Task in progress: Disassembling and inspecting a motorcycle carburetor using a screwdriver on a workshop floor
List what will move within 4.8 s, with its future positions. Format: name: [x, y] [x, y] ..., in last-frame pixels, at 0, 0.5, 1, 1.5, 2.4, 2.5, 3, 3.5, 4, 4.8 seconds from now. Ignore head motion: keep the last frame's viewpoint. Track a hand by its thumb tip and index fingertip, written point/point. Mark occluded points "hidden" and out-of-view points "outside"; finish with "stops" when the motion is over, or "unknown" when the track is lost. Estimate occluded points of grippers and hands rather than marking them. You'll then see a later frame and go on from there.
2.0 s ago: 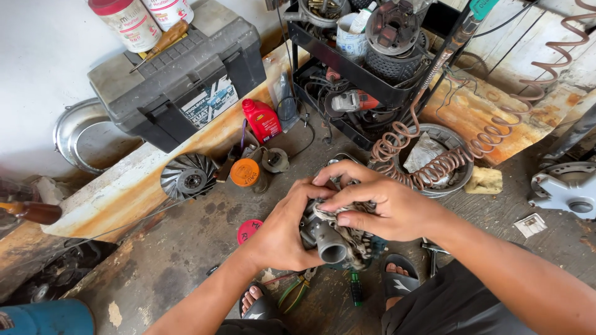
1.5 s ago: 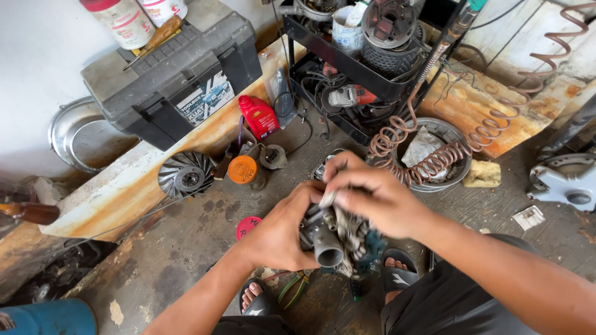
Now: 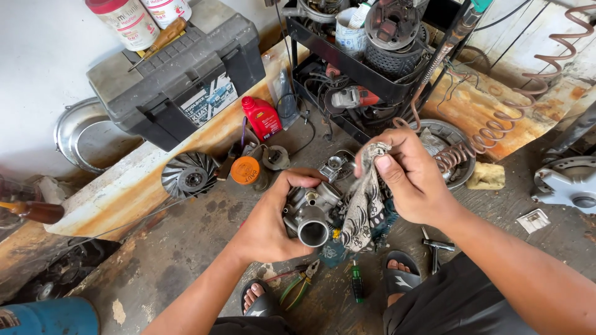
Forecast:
silver metal carburetor: [312, 214] [312, 213] [307, 202] [312, 192] [301, 188] [300, 191] [285, 177] [294, 182] [300, 185] [294, 184]
patterned cleaning rag: [364, 205] [358, 212] [386, 188] [339, 236] [346, 225] [360, 207] [354, 203] [330, 225] [323, 221] [330, 215]
left hand: [318, 244]/[314, 184] [318, 238]/[313, 183] [309, 231]/[309, 172] [327, 215]/[310, 154] [323, 203]/[290, 148] [323, 207]/[293, 151] [274, 165]/[283, 157] [277, 163]/[295, 160] [320, 176]/[295, 162] [290, 160]/[281, 159]
right hand: [382, 159]/[371, 152] [354, 187]/[347, 181] [419, 137]/[418, 130] [327, 222]/[338, 213] [356, 210]/[371, 209] [386, 177]/[379, 171] [354, 180]/[371, 183] [331, 205]/[332, 211] [314, 212]/[329, 202] [331, 212]/[338, 214]

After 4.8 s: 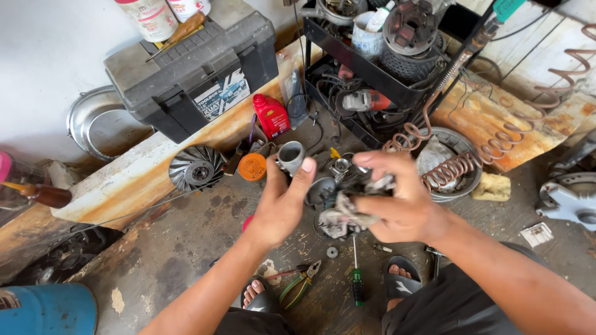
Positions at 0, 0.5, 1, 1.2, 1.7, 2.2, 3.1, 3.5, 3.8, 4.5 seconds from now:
silver metal carburetor: [312, 180] [317, 181] [313, 179] [311, 180] [314, 179] [309, 174] [302, 166] [306, 175] [306, 176] [310, 171]
patterned cleaning rag: [347, 212] [356, 207] [365, 198] [368, 197] [354, 206] [350, 214] [369, 192] [366, 193] [361, 188] [363, 201]
left hand: [311, 155]/[298, 154] [310, 165]/[307, 160] [301, 152]/[297, 157] [295, 153]/[309, 159] [314, 157]/[289, 152] [321, 170]/[296, 156] [318, 177]/[283, 155] [273, 148]/[311, 161] [271, 148]/[315, 166] [325, 188]/[308, 143]
right hand: [348, 209]/[355, 212] [361, 203]/[356, 193] [396, 173]/[387, 165] [390, 177]/[377, 166] [367, 196]/[356, 187] [354, 209]/[344, 206] [375, 179]/[371, 168] [380, 172]/[370, 161] [373, 179]/[361, 163] [372, 189]/[365, 170]

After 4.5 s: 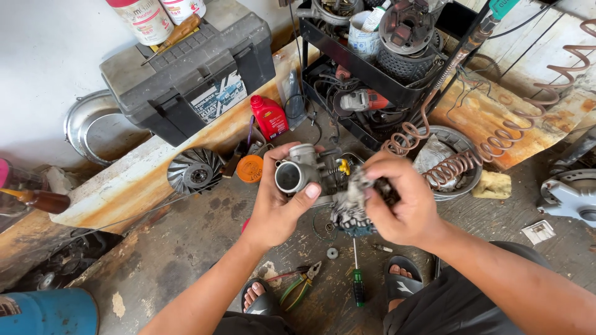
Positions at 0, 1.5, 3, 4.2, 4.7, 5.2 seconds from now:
patterned cleaning rag: [357, 202] [332, 216] [334, 209] [371, 199] [338, 201] [347, 223]
left hand: [318, 190]/[301, 145] [317, 172]/[299, 152] [278, 160]/[301, 156] [274, 157]/[286, 160] [275, 158]/[291, 165] [301, 168]/[299, 165]
right hand: [365, 189]/[358, 171] [339, 192]/[320, 187] [344, 196]/[338, 179] [384, 164]/[375, 177] [327, 209]/[318, 189] [342, 191]/[342, 189]

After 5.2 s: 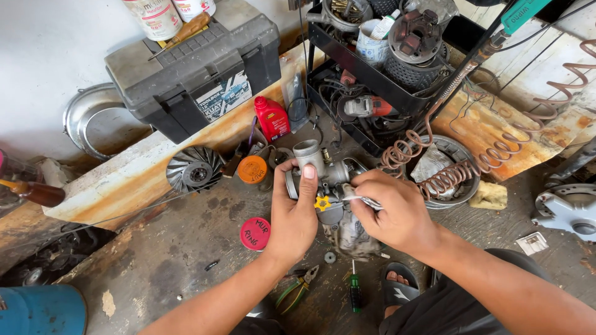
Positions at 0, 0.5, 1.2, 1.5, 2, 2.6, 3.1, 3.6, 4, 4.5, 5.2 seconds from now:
silver metal carburetor: [319, 181] [315, 183] [312, 178] [314, 180] [312, 185] [314, 184] [324, 177] [331, 179] [338, 181] [341, 189] [328, 182]
patterned cleaning rag: [356, 225] [343, 233] [338, 234] [356, 218] [378, 207] [377, 211] [366, 206] [377, 199] [385, 219] [389, 200] [379, 200]
left hand: [310, 169]/[308, 165] [302, 166]/[304, 165] [300, 167]/[295, 161] [293, 173]/[297, 166] [285, 170]/[304, 165] [286, 171]/[302, 162] [328, 193]/[313, 160] [341, 208]/[320, 167] [362, 223]/[318, 159] [364, 220]/[319, 166] [306, 170]/[309, 159]
right hand: [351, 193]/[352, 190] [352, 194]/[332, 187] [352, 189]/[332, 184] [353, 190]/[338, 189] [391, 175]/[372, 179] [380, 191]/[367, 188] [359, 197]/[355, 190] [368, 191]/[367, 192] [377, 175]/[369, 179] [381, 172]/[371, 163] [376, 172]/[366, 164]

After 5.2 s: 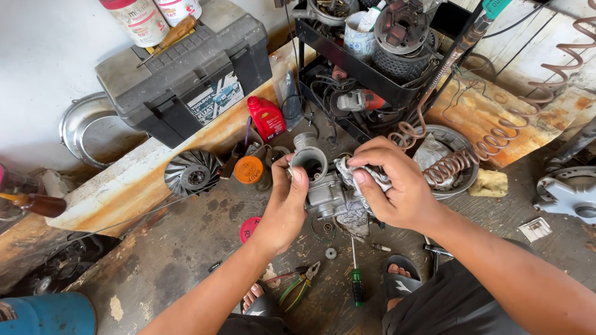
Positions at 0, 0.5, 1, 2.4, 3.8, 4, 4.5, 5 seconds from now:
silver metal carburetor: [317, 179] [314, 182] [295, 175] [230, 195] [298, 221] [305, 225] stops
patterned cleaning rag: [359, 195] [354, 195] [323, 177] [247, 233] [250, 216] stops
green-handled screwdriver: [355, 274] [355, 274] [355, 274] [355, 274] [361, 219] [354, 228] [360, 230] [362, 230]
left hand: [292, 168]/[298, 157] [304, 154]/[291, 153] [283, 161]/[274, 161] [215, 176]/[210, 177] [303, 235]/[298, 199] [308, 239]/[303, 211] [299, 238]/[309, 197] [296, 241]/[310, 197]
right hand: [360, 167]/[350, 160] [362, 161]/[358, 156] [324, 180]/[324, 164] [256, 230]/[257, 224] [346, 201]/[337, 219] [335, 216]/[331, 231] [342, 212]/[341, 235] [341, 217]/[341, 237]

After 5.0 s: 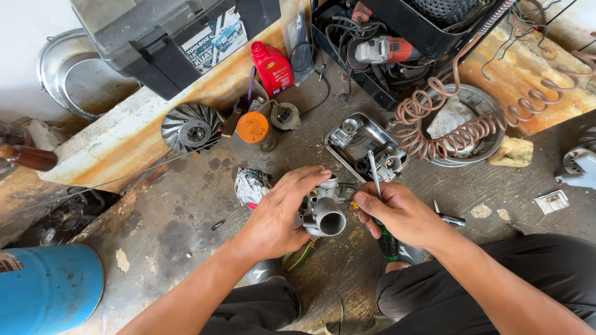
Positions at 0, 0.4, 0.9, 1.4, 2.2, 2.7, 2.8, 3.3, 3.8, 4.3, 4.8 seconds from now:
silver metal carburetor: [323, 207] [320, 205] [318, 203] [325, 210] [318, 205] [319, 204] [318, 203] [321, 205] [322, 195] [344, 188] [336, 184]
green-handled screwdriver: [381, 208] [380, 200] [382, 199] [378, 210] [379, 199] [380, 203] [380, 205] [380, 201] [392, 192] [404, 189] [404, 190]
left hand: [306, 220]/[326, 172] [312, 219]/[324, 169] [317, 217]/[321, 168] [318, 216]/[329, 178] [317, 219]/[320, 171] [322, 218]/[321, 168] [323, 219]/[318, 168] [321, 218]/[323, 169] [328, 216]/[319, 162] [338, 204]/[349, 152] [339, 208]/[336, 150]
right hand: [360, 194]/[358, 216] [358, 200]/[352, 208] [357, 202]/[349, 199] [361, 193]/[356, 218] [359, 196]/[354, 213] [356, 208]/[350, 194] [353, 208]/[350, 192] [361, 189]/[356, 213] [364, 193]/[358, 192] [380, 182]/[374, 197] [372, 199]/[371, 185]

